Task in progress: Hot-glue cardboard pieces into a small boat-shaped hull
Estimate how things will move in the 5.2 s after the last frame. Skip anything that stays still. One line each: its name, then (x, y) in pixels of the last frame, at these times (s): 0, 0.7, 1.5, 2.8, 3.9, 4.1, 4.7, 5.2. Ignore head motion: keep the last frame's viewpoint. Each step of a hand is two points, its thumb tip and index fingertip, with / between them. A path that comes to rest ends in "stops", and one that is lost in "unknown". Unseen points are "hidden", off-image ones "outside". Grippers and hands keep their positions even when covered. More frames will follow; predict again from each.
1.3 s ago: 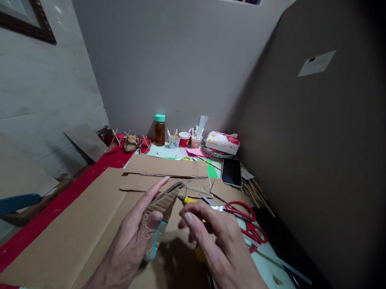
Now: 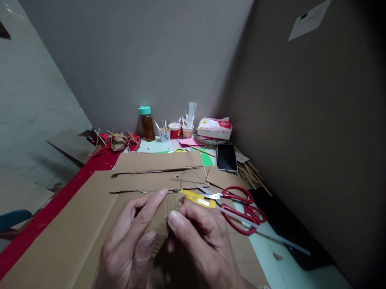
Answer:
boat-shaped cardboard hull: (162, 222) (162, 227) (168, 232) (145, 242) (156, 269) (155, 275) (157, 272) (159, 277)
left hand: (148, 230)/(161, 194) (147, 239)/(161, 202) (153, 231)/(170, 201) (133, 192)/(161, 191) (159, 209)/(165, 201) (160, 212)/(167, 206) (161, 214)/(165, 209) (162, 216)/(166, 213)
right hand: (171, 211)/(174, 250) (175, 209)/(174, 262) (189, 197)/(189, 205) (191, 186)/(189, 179) (169, 218)/(171, 231) (169, 216)/(167, 228) stops

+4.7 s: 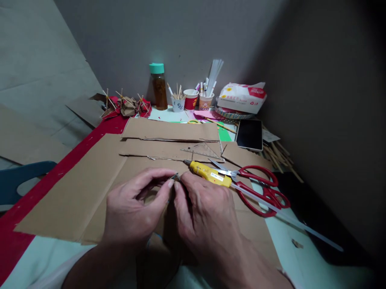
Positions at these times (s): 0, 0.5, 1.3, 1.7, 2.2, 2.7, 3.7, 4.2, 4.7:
boat-shaped cardboard hull: (162, 233) (163, 237) (173, 225) (172, 225) (171, 230) (162, 233) (173, 212) (161, 232) (167, 244)
left hand: (169, 179)/(174, 175) (170, 182)/(175, 180) (169, 182)/(180, 183) (167, 186)/(178, 188) (168, 186)/(175, 195) (167, 178)/(176, 185) (148, 155)/(160, 151) (170, 174)/(180, 171) (176, 185)/(182, 197)
right hand: (179, 185)/(173, 195) (179, 185)/(173, 196) (177, 186)/(179, 198) (173, 187)/(177, 201) (175, 188)/(180, 201) (173, 183)/(177, 195) (183, 185)/(182, 187) (179, 179)/(177, 179) (186, 186)/(184, 196)

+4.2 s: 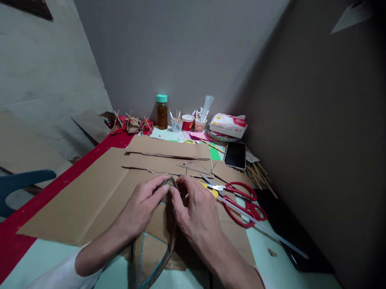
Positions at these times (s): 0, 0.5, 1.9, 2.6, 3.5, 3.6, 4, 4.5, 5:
boat-shaped cardboard hull: (157, 234) (161, 243) (162, 212) (151, 215) (133, 226) (135, 219) (139, 218) (139, 218) (141, 216)
left hand: (167, 184)/(176, 182) (172, 194)/(176, 205) (142, 209)/(164, 187) (162, 192)/(164, 203) (153, 205)/(153, 210) (155, 204)/(155, 207) (153, 201)/(159, 204) (150, 201)/(159, 205) (154, 203)/(162, 206)
right hand: (174, 189)/(173, 189) (179, 194)/(178, 203) (178, 199)/(171, 192) (181, 192)/(176, 199) (170, 218)/(165, 213) (172, 211)/(168, 208) (177, 210)/(170, 204) (175, 208)/(170, 206) (174, 212)/(170, 206)

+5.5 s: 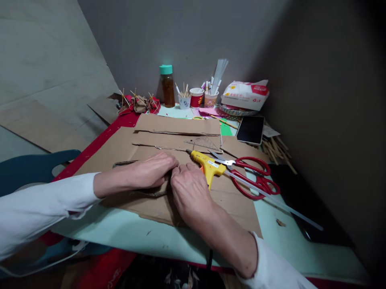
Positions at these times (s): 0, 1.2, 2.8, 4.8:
boat-shaped cardboard hull: (151, 185) (176, 188) (178, 185) (154, 143)
left hand: (163, 174)/(171, 177) (175, 147)/(184, 140) unknown
right hand: (178, 182)/(175, 181) (196, 158)/(181, 158) (185, 163)/(179, 176) (174, 162)/(176, 128)

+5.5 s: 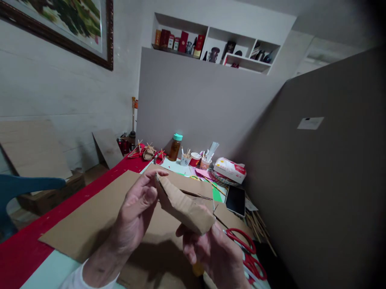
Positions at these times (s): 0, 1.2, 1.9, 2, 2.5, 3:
boat-shaped cardboard hull: (184, 207) (189, 255) (186, 262) (190, 257) (186, 256) (178, 261)
left hand: (157, 184)/(164, 176) (196, 232)/(188, 210) (200, 228)/(199, 211) (199, 220)/(199, 211) (192, 226)/(191, 237) (201, 226)/(197, 245)
right hand: (210, 223)/(193, 216) (202, 227)/(200, 228) (198, 225)/(199, 235) (203, 223)/(203, 234) (214, 218)/(206, 220) (202, 228)/(201, 226)

